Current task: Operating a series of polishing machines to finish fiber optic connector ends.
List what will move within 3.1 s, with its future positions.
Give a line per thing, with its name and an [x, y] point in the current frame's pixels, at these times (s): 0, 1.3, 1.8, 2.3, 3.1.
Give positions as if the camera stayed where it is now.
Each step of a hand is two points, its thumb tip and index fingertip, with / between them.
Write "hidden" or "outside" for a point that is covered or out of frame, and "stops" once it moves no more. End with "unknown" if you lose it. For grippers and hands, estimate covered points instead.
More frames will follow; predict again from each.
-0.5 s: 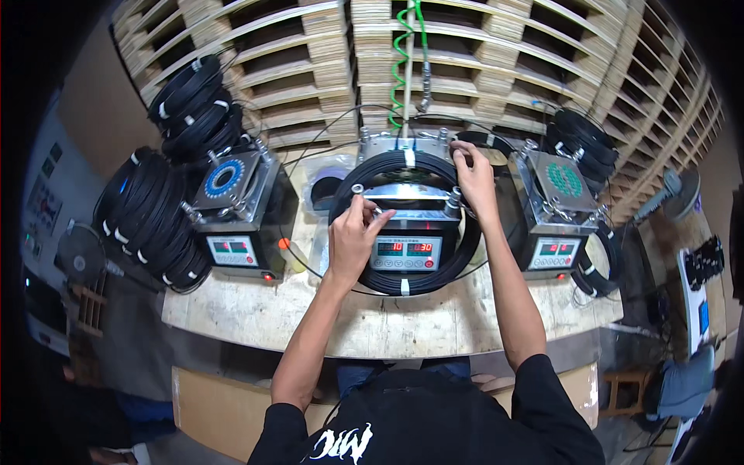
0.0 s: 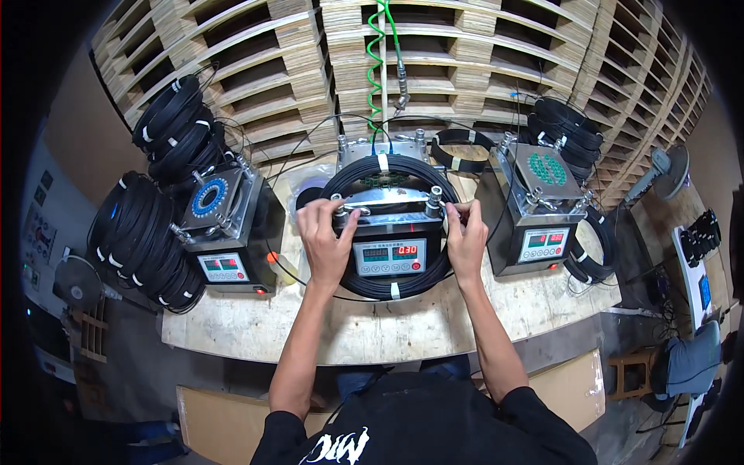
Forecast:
blue fiber connector on black cable: [374, 149] [371, 148] [373, 142] [374, 142] [309, 128]
blue fiber connector on black cable: [391, 149] [393, 147] [390, 142] [390, 135] [389, 125]
left hand: [357, 214]/[341, 203] [366, 152]/[365, 144] [378, 157]/[375, 150] [378, 155]/[374, 148] [311, 135]/[318, 122]
right hand: [450, 207]/[456, 212] [401, 148]/[404, 142] [390, 152]/[395, 145] [389, 141]/[391, 134] [430, 158]/[394, 120]

